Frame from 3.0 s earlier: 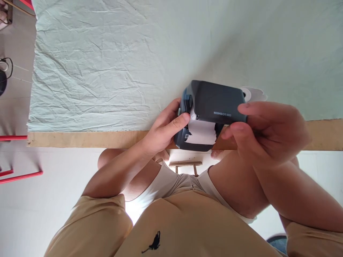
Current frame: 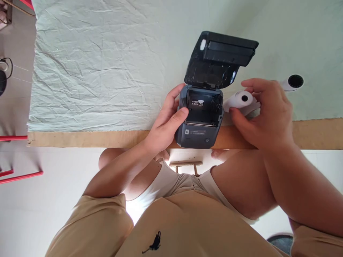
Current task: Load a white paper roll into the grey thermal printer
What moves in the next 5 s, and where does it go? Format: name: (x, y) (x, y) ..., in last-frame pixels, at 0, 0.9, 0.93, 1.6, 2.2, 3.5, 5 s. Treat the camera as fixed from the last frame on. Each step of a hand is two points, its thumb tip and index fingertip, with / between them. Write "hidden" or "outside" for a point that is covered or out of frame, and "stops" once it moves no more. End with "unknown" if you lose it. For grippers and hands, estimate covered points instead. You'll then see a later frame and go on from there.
thicker white paper roll with small core: (238, 101) (216, 104) (215, 104) (202, 114) hidden hidden (214, 115)
left hand: (185, 106)/(186, 86) (185, 112)/(187, 86) (184, 112)/(186, 86) (193, 119)/(188, 86) (202, 132)/(186, 86) (189, 93)/(188, 108) (192, 123)/(204, 101)
right hand: (231, 109)/(232, 88) (215, 108)/(209, 107) (214, 107)/(208, 108) (203, 136)/(198, 136) (257, 109)/(243, 75) (203, 130)/(206, 89) (217, 119)/(209, 108)

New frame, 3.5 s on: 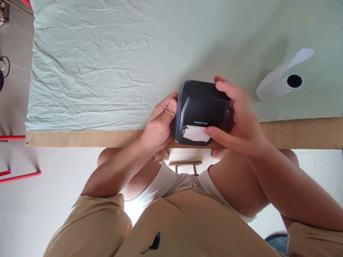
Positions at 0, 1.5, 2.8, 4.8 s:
grey thermal printer: (201, 114) (203, 121) (203, 117) (202, 118)
thin white paper roll with wide black core: (281, 86) (281, 86) (281, 86) (222, 118)
thicker white paper roll with small core: hidden (213, 115) (246, 93) (246, 93)
left hand: (189, 92)/(187, 108) (192, 122)/(204, 100) (190, 113)/(196, 95) (185, 113)/(196, 97)
right hand: (202, 130)/(206, 88) (217, 118)/(208, 108) (263, 88)/(303, 61) (218, 116)/(214, 108)

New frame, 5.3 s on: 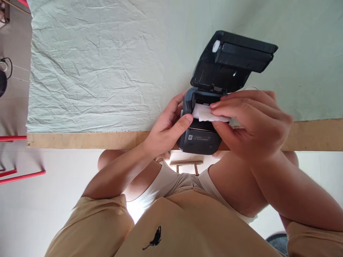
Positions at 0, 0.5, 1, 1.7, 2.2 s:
left hand: (186, 117)/(198, 99) (192, 147)/(197, 94) (189, 130)/(182, 81) (198, 130)/(198, 92) (167, 102)/(192, 101)
right hand: (219, 109)/(210, 120) (219, 135)/(217, 129) (217, 120)/(218, 103) (209, 125)/(212, 106) (208, 128)/(213, 101)

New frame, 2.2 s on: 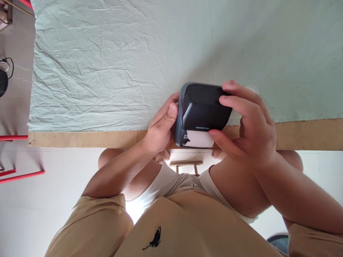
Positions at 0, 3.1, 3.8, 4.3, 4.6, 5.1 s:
thicker white paper roll with small core: (247, 94) (247, 94) (244, 100) (240, 110) (242, 111) (242, 107)
left hand: (168, 101)/(192, 101) (190, 116)/(198, 100) (190, 116)/(198, 100) (189, 117)/(198, 101) (188, 118)/(199, 103) (190, 117)/(199, 104)
right hand: (208, 127)/(212, 100) (264, 95)/(293, 58) (228, 102)/(238, 88) (237, 115)/(229, 98) (236, 113)/(227, 106) (232, 117)/(233, 96)

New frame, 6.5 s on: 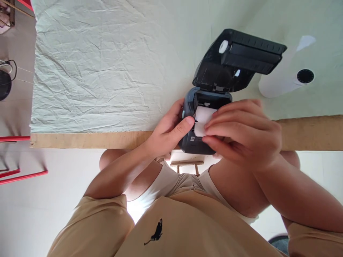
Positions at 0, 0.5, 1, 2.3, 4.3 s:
left hand: (187, 124)/(199, 107) (198, 142)/(187, 85) (196, 147)/(189, 85) (188, 126)/(202, 99) (189, 114)/(197, 108)
right hand: (201, 127)/(204, 136) (235, 118)/(229, 105) (256, 101)/(237, 81) (208, 128)/(215, 89) (235, 110)/(237, 116)

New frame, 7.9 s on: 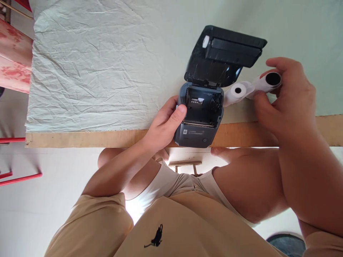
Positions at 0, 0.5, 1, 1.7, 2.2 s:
thin white paper roll with wide black core: (266, 82) (263, 84) (246, 89) (206, 100) (201, 114)

